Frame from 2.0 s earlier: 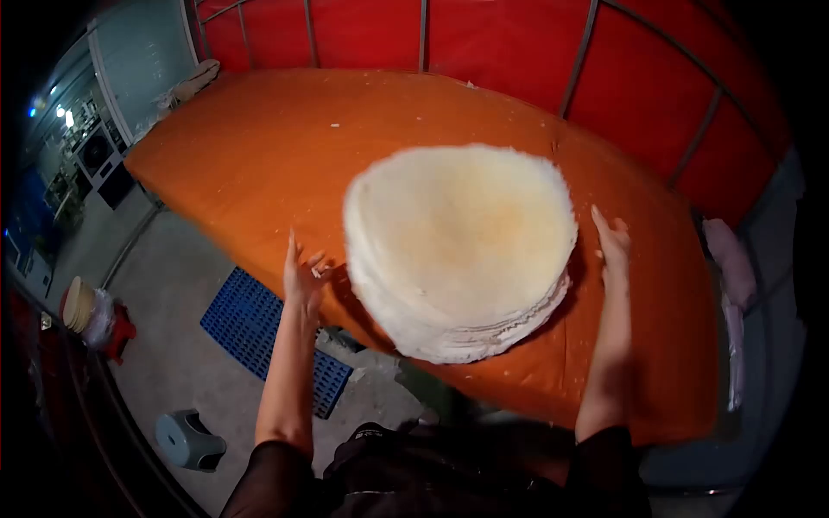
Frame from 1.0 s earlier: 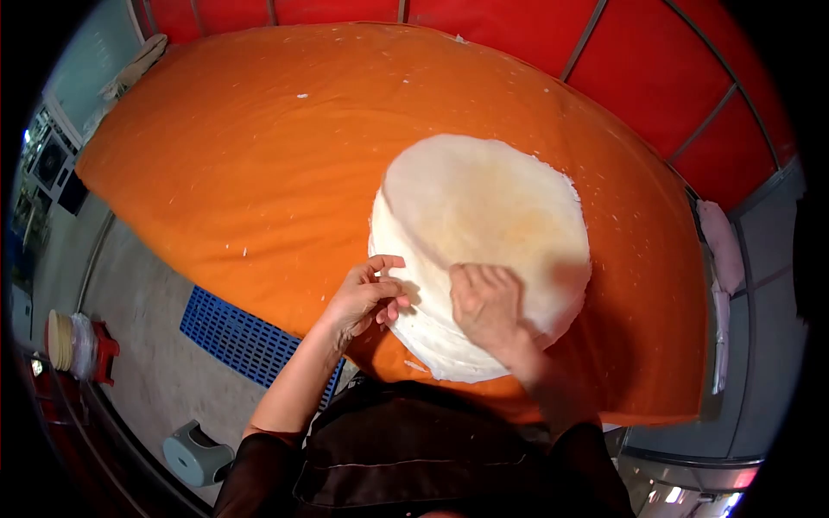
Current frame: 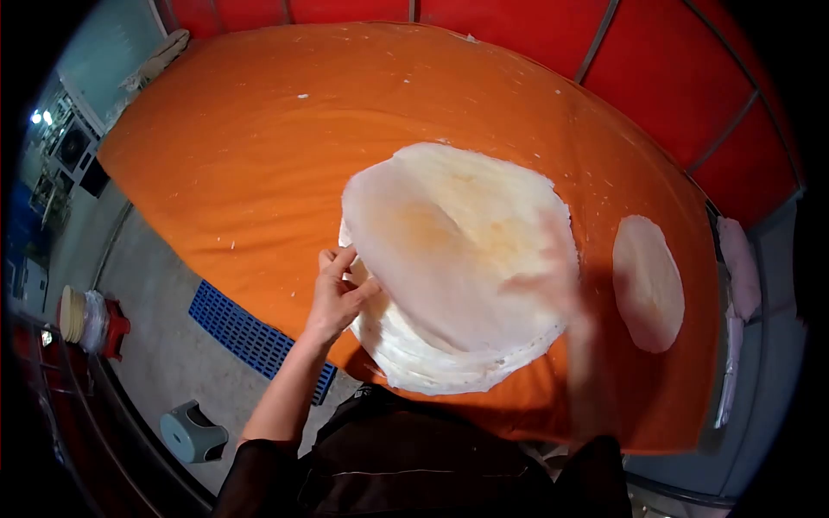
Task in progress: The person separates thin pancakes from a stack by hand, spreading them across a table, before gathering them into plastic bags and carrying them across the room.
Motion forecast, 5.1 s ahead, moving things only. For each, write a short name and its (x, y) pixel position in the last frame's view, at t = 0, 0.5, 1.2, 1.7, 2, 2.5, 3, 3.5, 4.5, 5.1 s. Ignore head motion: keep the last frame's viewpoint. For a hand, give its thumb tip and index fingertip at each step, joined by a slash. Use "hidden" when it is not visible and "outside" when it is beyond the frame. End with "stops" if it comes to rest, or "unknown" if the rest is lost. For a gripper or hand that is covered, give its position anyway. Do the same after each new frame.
thin round pancake: (447, 246) (467, 243) (477, 241) (611, 183) (713, 312) (708, 332) stops
thin round pancake: hidden hidden hidden (455, 253) (472, 242) (476, 246) (511, 213) (664, 368) stops
thin round pancake: hidden hidden hidden hidden hidden hidden hidden (444, 239) (606, 196) (606, 196)
thin round pancake: hidden hidden hidden hidden hidden hidden hidden hidden (450, 254) (634, 181)
left hand: (382, 281)/(368, 243) (430, 286)/(395, 220) (403, 277)/(392, 231) (388, 281)/(385, 253) (383, 290)/(390, 248) (464, 248)/(435, 203) (422, 268)/(415, 236) (399, 247)/(438, 249) (404, 291)/(407, 270) (381, 310)/(370, 289)
right hand: (539, 264)/(550, 241) (448, 282)/(467, 233) (423, 306)/(429, 257) (704, 252)/(707, 251) (709, 346)/(714, 348) (490, 286)/(495, 240) (595, 233)/(591, 231) (677, 405)/(680, 405) (594, 217)/(600, 201) (696, 189)/(693, 186)

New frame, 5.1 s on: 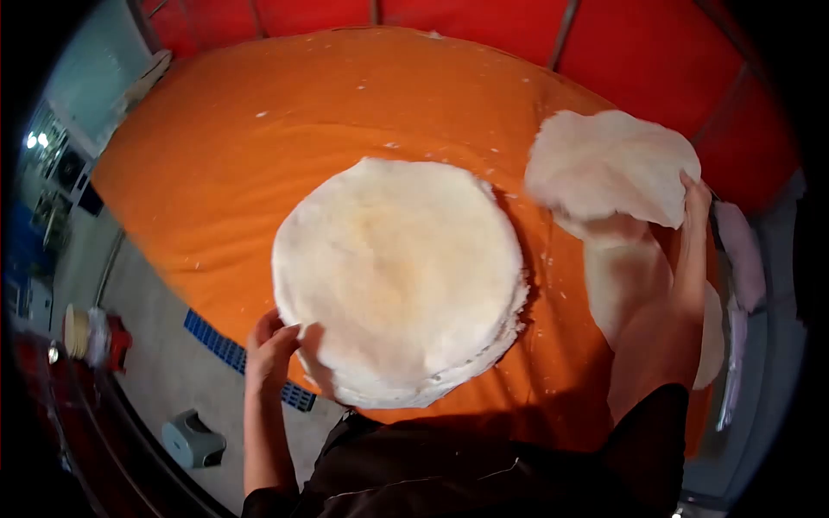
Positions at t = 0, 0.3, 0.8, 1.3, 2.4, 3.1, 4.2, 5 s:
thin round pancake: (611, 168) (622, 192) stops
thin round pancake: (395, 265) (406, 255) (394, 251) (424, 235) (673, 235) stops
thin round pancake: hidden hidden hidden hidden (420, 253) (732, 322) (689, 409) (689, 409)
left hand: (294, 326)/(291, 306) (320, 297)/(309, 270) (329, 303)/(302, 266) (309, 301)/(306, 282) (303, 295)/(298, 264) (296, 289)/(316, 282) (306, 300)/(309, 269) (315, 313)/(314, 287)
right hand: (677, 171)/(674, 168) (591, 236)/(599, 233) (346, 319)/(355, 259) (414, 216)/(405, 209) (313, 307)/(326, 268) (745, 388)/(745, 381) (356, 294)/(363, 268) (328, 330)/(330, 300)

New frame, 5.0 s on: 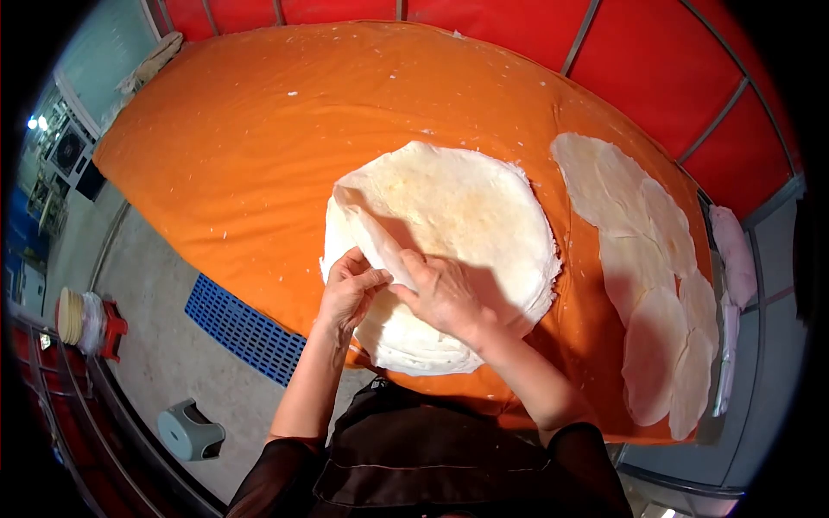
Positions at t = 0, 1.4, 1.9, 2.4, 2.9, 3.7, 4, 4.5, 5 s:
thin round pancake: (443, 233) (610, 339) (592, 361) stops
thin round pancake: hidden (454, 242) (470, 229) (607, 190) (592, 247) stops
thin round pancake: hidden hidden hidden (437, 243) (437, 243) (440, 242) (443, 244) (443, 246) (575, 101)
left hand: (384, 270)/(383, 246) (353, 241)/(386, 246) (356, 224)/(398, 231) (342, 269)/(337, 263) (339, 257)/(352, 261) (350, 266)/(354, 263) (347, 266)/(352, 258) (353, 276)/(350, 269) (363, 272)/(355, 256)
right hand: (400, 286)/(403, 257) (643, 410)/(650, 395) (388, 283)/(384, 274) (680, 234)/(668, 220) (503, 300)/(528, 257) (362, 302)/(374, 261) (371, 313)/(380, 265) (372, 289)/(366, 258) (612, 25)/(606, 20)

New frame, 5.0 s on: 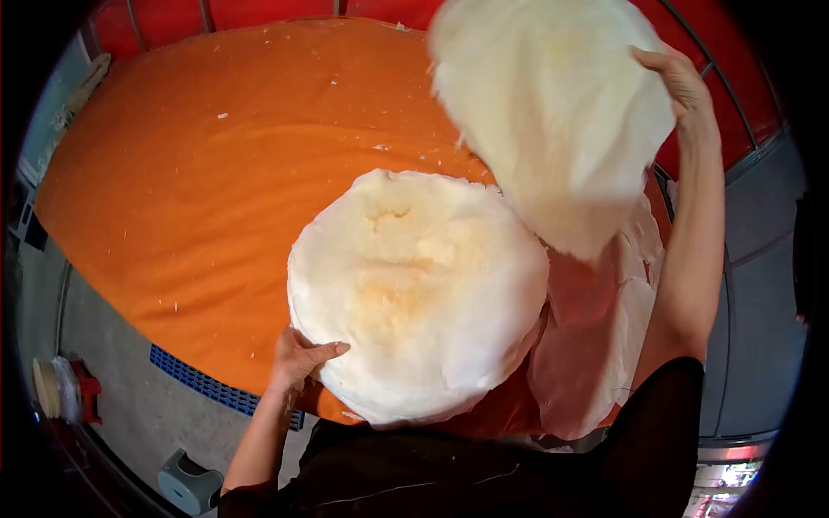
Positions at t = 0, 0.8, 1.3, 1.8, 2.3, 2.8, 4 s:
thin round pancake: (554, 110) (506, 150) stops
thin round pancake: (417, 285) (417, 285) (417, 281) (418, 281) (414, 281) (430, 264) hidden
left hand: (348, 350)/(331, 325) (344, 369)/(295, 319) (333, 361)/(304, 291) (351, 350)/(322, 304) (354, 354)/(331, 300) (342, 328)/(332, 309) (390, 316)/(353, 271)
right hand: (633, 49)/(620, 38) (378, 399)/(352, 326) (383, 383)/(380, 320) (396, 362)/(397, 318) (392, 366)/(406, 307) (402, 337)/(375, 305) (417, 364)/(400, 252)

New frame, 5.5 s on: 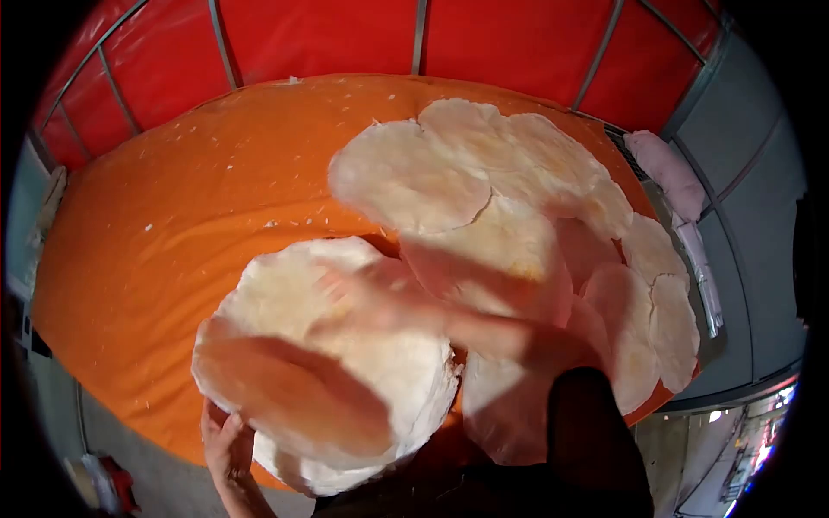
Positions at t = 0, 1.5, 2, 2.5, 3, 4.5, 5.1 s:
thin round pancake: (324, 356) (390, 242) (633, 185) hidden hidden hidden hidden
thin round pancake: hidden hidden (331, 348) (319, 335) (350, 221) (370, 142) (370, 142)
thin layer of pancakes: hidden hidden hidden hidden hidden (231, 381) (242, 360)
left hand: (236, 417)/(222, 373) (241, 411)/(253, 399) (244, 437)/(244, 416) (247, 406)/(233, 375) (252, 425)/(244, 408) (209, 412)/(226, 394) (227, 407)/(240, 398)
right hand: (342, 297)/(351, 246) (432, 200)/(418, 191) (585, 210)/(583, 217) (272, 420)/(250, 374) (277, 175)/(276, 173) (233, 453)/(215, 383) (255, 403)/(258, 385)

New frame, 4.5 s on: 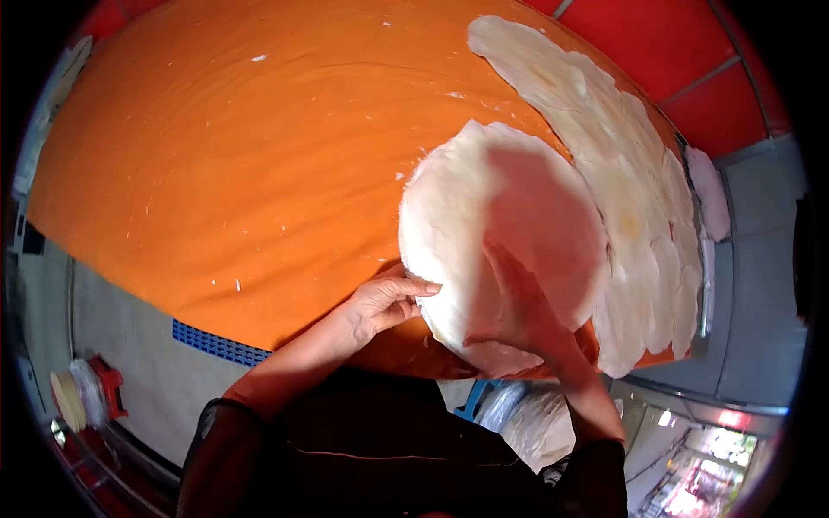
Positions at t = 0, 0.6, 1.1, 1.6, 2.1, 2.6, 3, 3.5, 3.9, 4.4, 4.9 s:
stack of thin pancakes: (499, 256) (499, 256) (357, 204) (286, 218) stops
thin layer of pancakes: (505, 243) (523, 219) (602, 225) (604, 306) (546, 287) (592, 263) (573, 326) (592, 273) (581, 307) (558, 300) (563, 298)
thin round pancake: hidden hidden hidden hidden hidden hidden hidden hidden (594, 309) (588, 308) (725, 259)
left hand: (436, 285)/(439, 263) (461, 277)/(448, 269) (251, 165)/(253, 159) (172, 256)/(163, 245) (187, 265)/(176, 261) (185, 278)/(179, 266) (160, 238)/(142, 219) (442, 287)/(440, 273) (531, 290)/(537, 277) (505, 277)/(498, 272) (501, 277)/(498, 273)
right hand: (474, 335)/(494, 244) (542, 268)/(538, 251) (703, 273)/(699, 260) (702, 286)/(699, 279) (608, 354)/(608, 341) (700, 321)/(697, 312) (646, 371)/(642, 368) (673, 358)/(673, 352) (555, 341)/(590, 299) (598, 299)/(601, 293) (737, 259)/(739, 257)

